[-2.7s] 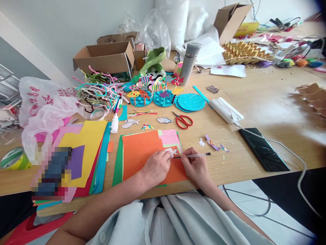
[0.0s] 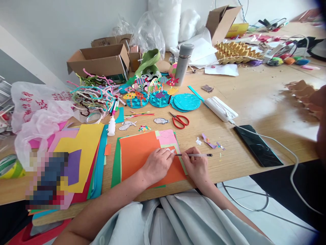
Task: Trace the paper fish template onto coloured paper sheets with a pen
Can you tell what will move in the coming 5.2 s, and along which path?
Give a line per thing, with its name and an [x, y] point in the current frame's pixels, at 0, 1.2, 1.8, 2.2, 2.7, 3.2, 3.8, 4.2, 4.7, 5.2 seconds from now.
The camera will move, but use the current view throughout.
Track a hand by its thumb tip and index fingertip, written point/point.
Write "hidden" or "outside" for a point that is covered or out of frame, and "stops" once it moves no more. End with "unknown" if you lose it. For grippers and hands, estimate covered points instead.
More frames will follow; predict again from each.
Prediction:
grey pen: [194, 155] [195, 154] [195, 154] [194, 154] [195, 155] [188, 155] [183, 153] stops
short white paper fish template: [170, 150] [170, 151] [170, 151] [170, 151] [170, 151] [168, 151] [166, 153] [166, 156] stops
left hand: [171, 158]/[174, 155] [172, 160]/[174, 156] [172, 160]/[174, 156] [171, 160]/[174, 155] [171, 160]/[174, 156] [171, 161]/[174, 156] [169, 166]/[170, 160] [168, 172]/[169, 167] stops
right hand: [184, 152]/[185, 158] [185, 152]/[187, 157] [184, 151]/[185, 156] [183, 151]/[184, 156] [185, 153]/[186, 158] [182, 153]/[176, 147] [178, 153]/[176, 152] stops

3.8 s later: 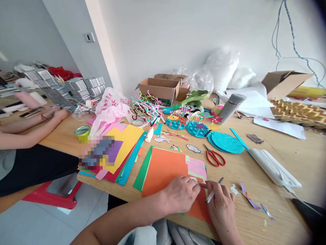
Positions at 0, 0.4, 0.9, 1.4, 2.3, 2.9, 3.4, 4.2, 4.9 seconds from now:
grey pen: [214, 191] [215, 190] [216, 190] [214, 189] [214, 191] [216, 193] [218, 194] [211, 194] [206, 187]
left hand: [195, 195]/[198, 190] [192, 201]/[194, 196] [192, 202]/[193, 195] [193, 202]/[194, 197] [191, 200]/[193, 197] [197, 200]/[196, 197] [199, 200]/[196, 195] [198, 201]/[197, 194] [129, 165]/[130, 161]
right hand: [208, 188]/[205, 186] [208, 188]/[204, 185] [209, 188]/[205, 186] [208, 187]/[205, 186] [209, 189]/[204, 187] [210, 188]/[205, 186] [208, 191]/[205, 187] [208, 192]/[198, 184] [205, 188]/[198, 185]

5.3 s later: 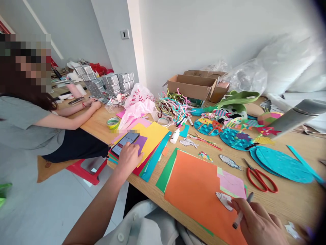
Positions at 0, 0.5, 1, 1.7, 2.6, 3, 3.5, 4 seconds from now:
grey pen: [243, 210] [244, 212] [245, 213] [246, 211] [246, 210] [251, 213] [250, 215] [251, 216]
short white paper fish template: [225, 200] [227, 201] [228, 201] [229, 201] [225, 201] [228, 200] [231, 202] [234, 202]
purple paper piece: [140, 144] [142, 140] [145, 139] [195, 160] [151, 153] [147, 155] [147, 160] [146, 159]
left hand: [141, 153]/[138, 152] [142, 146]/[140, 141] [143, 144]/[141, 143] [180, 156]/[184, 157] [144, 154]/[147, 155] [139, 158]/[143, 157] [140, 161]/[147, 157] [226, 217]/[238, 216]
right hand: [243, 212]/[234, 206] [242, 209]/[235, 206] [243, 210]/[236, 207] [247, 211]/[236, 207] [240, 206]/[234, 203] [246, 208]/[237, 208] [249, 213]/[237, 209] [249, 215]/[240, 213]

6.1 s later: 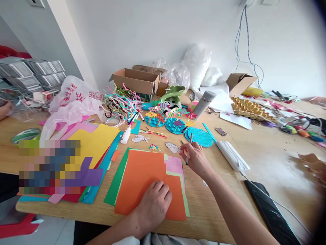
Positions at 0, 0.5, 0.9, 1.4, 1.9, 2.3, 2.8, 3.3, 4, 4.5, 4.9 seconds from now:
grey pen: [189, 149] [185, 145] [204, 190] [198, 211] [194, 215] [194, 215] [195, 214] [196, 213] [201, 210] [201, 212] [202, 214]
left hand: [165, 196]/[167, 197] [165, 197]/[167, 198] [164, 196]/[168, 198] [162, 200]/[166, 202] [155, 211]/[155, 195] [153, 208]/[150, 191] [153, 204]/[151, 189] [151, 203]/[150, 186] [137, 138]/[136, 137] [138, 142]/[136, 139] [137, 140]/[134, 139]
right hand: [182, 153]/[181, 150] [180, 147]/[178, 144] [194, 187]/[190, 182] [188, 207]/[185, 205] [184, 211]/[181, 205] [185, 212]/[181, 205] [185, 210]/[181, 202] [186, 209]/[182, 201] [189, 206]/[187, 198] [189, 207]/[187, 198] [191, 209]/[188, 201]

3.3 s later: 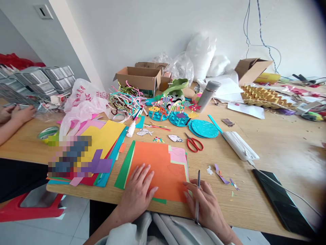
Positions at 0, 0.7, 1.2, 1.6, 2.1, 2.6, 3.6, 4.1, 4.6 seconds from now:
grey pen: [198, 196] [203, 194] [203, 195] [203, 197] [210, 179] [184, 147] [200, 142] [220, 146] [222, 163]
long patterned paper fish template: [146, 131] [146, 131] [145, 132] [145, 132] [165, 151] [166, 153] [175, 141] [192, 141] [192, 154]
left hand: [155, 187]/[154, 173] [141, 131]/[141, 131] [143, 136]/[140, 132] [141, 132]/[138, 132] [159, 150]/[161, 149] [160, 152]/[161, 152] [94, 160]/[94, 154] unknown
right hand: [188, 193]/[185, 186] [191, 191]/[189, 183] [192, 191]/[189, 183] [193, 193]/[190, 186] [197, 173]/[194, 169] [173, 150]/[174, 146] [184, 141]/[191, 138] [200, 143]/[209, 141] [202, 157]/[209, 154]

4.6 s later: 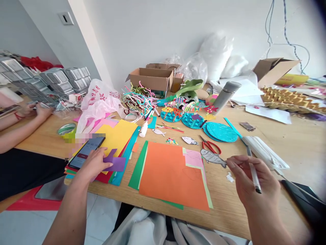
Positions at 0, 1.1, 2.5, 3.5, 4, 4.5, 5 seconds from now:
grey pen: [253, 170] [246, 155] [218, 156] [187, 154] [196, 171] stops
long patterned paper fish template: [213, 158] [209, 147] [192, 165] [180, 174] stops
purple paper piece: [114, 162] [186, 178] [189, 171] [187, 175] [188, 178] stops
left hand: [110, 162]/[107, 150] [176, 170]/[175, 167] [181, 154]/[180, 159] [175, 163]/[176, 167] [181, 197]/[182, 188] stops
right hand: [227, 162]/[236, 159] [223, 150]/[228, 148] [203, 161]/[204, 156] [181, 161]/[179, 158] [189, 177]/[181, 171] [190, 179]/[183, 174] [190, 176]/[184, 173]

